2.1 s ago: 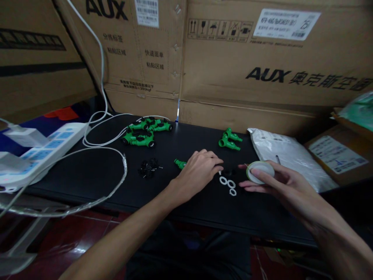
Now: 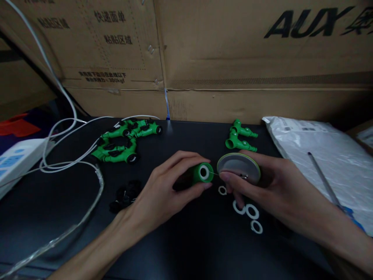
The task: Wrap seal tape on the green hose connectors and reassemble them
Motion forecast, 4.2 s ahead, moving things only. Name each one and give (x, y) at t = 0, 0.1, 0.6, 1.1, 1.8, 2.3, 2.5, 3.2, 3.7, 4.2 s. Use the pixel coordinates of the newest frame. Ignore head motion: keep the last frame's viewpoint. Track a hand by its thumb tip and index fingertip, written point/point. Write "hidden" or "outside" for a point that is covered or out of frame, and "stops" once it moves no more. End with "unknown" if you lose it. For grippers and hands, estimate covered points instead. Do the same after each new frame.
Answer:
green Y-shaped hose connector: (197, 174) (196, 174) (196, 176) (195, 179) (198, 176) (198, 177) (198, 178) (199, 182) stops
round green-rimmed pin badge: (238, 169) (240, 170) (237, 173) (233, 176) (239, 167) (242, 173) (241, 176) (238, 178) stops
white flat washer: (203, 172) (203, 172) (205, 175) (205, 179) (204, 176) (206, 175) (206, 176) (208, 180) (206, 179) hidden
left hand: (207, 184)/(211, 167) (205, 182)/(211, 166) (202, 182)/(210, 166) (202, 183)/(210, 169) (208, 186)/(213, 169) (205, 183)/(211, 168) (204, 181)/(212, 169) (204, 183)/(215, 174) stops
right hand: (216, 175)/(225, 181) (219, 176)/(223, 182) (224, 178)/(225, 184) (221, 179)/(228, 189) (217, 179)/(225, 183) (223, 177)/(230, 187) (224, 181)/(228, 189) (225, 182)/(232, 194) (224, 182)/(229, 194) (222, 183)/(229, 195)

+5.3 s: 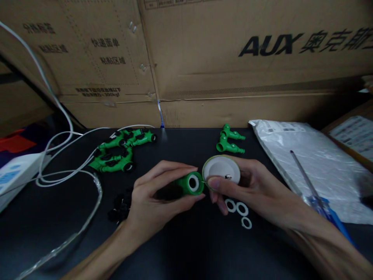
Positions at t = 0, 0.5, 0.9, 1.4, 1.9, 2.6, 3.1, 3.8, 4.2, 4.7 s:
green Y-shaped hose connector: (189, 184) (184, 177) (190, 177) (202, 173) (201, 173) (217, 164) (206, 158) (197, 160) (191, 161) (196, 171)
round green-rimmed pin badge: (221, 171) (221, 170) (226, 161) (217, 160) (216, 162) (236, 148) (232, 153) (236, 164) (231, 160) (235, 159)
white flat washer: (193, 183) (186, 173) (190, 172) (197, 173) (203, 185) (211, 200) (210, 213) stops
left hand: (199, 192)/(200, 174) (196, 184)/(192, 166) (198, 184)/(195, 162) (197, 184)/(201, 176) (199, 182)/(200, 179) (214, 211)/(213, 203) (208, 172)/(204, 155) (201, 166)/(195, 154) (194, 158)/(188, 155) (204, 167)/(191, 169)
right hand: (204, 188)/(211, 192) (202, 181)/(209, 189) (211, 164)/(204, 154) (207, 161)/(204, 161) (202, 165)/(200, 160) (225, 147)/(221, 145) (217, 157)/(212, 150) (222, 169)/(219, 164) (218, 166)/(214, 161) (219, 161)/(218, 158)

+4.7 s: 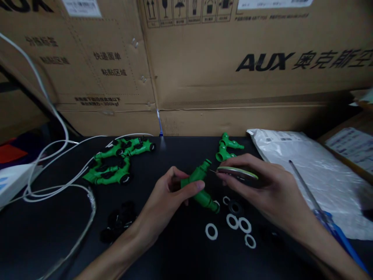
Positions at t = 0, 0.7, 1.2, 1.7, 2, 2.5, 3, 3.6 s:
green Y-shaped hose connector: (197, 185) (195, 210) (196, 211) (197, 214) (196, 217) (191, 210) (189, 206) (188, 207)
round green-rimmed pin badge: (237, 173) (238, 181) (237, 183) (234, 188) (231, 196) (232, 209) (234, 211) (234, 205)
black rubber O-ring: (207, 163) (203, 175) (203, 176) (202, 178) (200, 179) (197, 183) stops
left hand: (206, 181)/(191, 182) (206, 187)/(208, 184) (207, 189)/(206, 181) (206, 191)/(205, 179) (205, 189)/(203, 184) (200, 192)/(198, 184) (200, 195)/(198, 185) (195, 197)/(197, 186)
right hand: (221, 175)/(220, 172) (223, 184)/(219, 181) (221, 184)/(217, 182) (217, 186)/(211, 188) (219, 193)/(209, 187) (231, 202)/(203, 194) (226, 206)/(201, 194) (227, 201)/(203, 194)

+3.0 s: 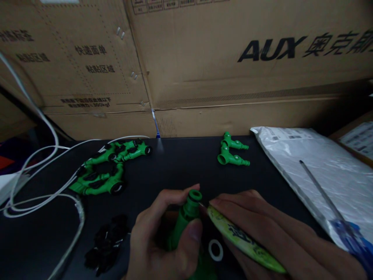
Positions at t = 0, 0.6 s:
round green-rimmed pin badge: (245, 239) (243, 229)
right hand: (233, 231)/(201, 212) (234, 222)/(204, 213)

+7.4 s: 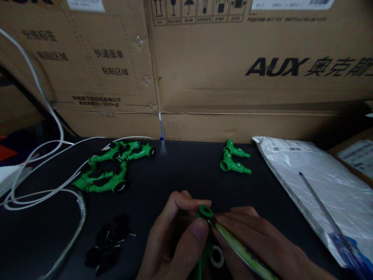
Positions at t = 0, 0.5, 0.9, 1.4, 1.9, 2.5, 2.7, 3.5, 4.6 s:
green Y-shaped hose connector: (204, 243) (199, 246) (196, 252) (191, 238) (217, 248) (236, 209) (234, 213) (205, 208) (199, 231)
round green-rimmed pin badge: hidden hidden (238, 228) (243, 232) (283, 225) (309, 199) (303, 202) (254, 195) (249, 197)
black rubber O-ring: (207, 218) (207, 208) (207, 202) hidden hidden hidden hidden hidden hidden
left hand: (204, 216)/(205, 213) (209, 199)/(213, 205) (204, 189)/(205, 203) (188, 172)/(190, 192) (194, 176)/(185, 200) (226, 232)/(228, 235) (228, 232)/(232, 236) (221, 217)/(216, 179) (207, 192)/(202, 190)

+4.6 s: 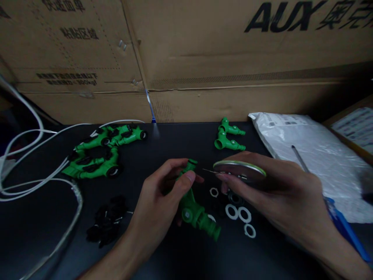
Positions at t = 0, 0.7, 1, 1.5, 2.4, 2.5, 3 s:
green Y-shaped hose connector: (191, 205) (190, 209) (190, 212) (194, 218) (195, 222) stops
round green-rimmed pin badge: (240, 170) (228, 167) (231, 169) (230, 171) (229, 172) (229, 172) (232, 174)
left hand: (198, 169)/(194, 169) (204, 179)/(188, 175) (204, 180)/(194, 180) (208, 179)/(202, 182) (210, 184)/(200, 188) (210, 184)/(199, 187) (214, 187)/(201, 189)
right hand: (217, 177)/(217, 176) (210, 181)/(214, 181) (206, 183)/(215, 181) (205, 183)/(213, 187) (205, 186)/(212, 187) (204, 185)/(212, 187) (202, 188)/(214, 194)

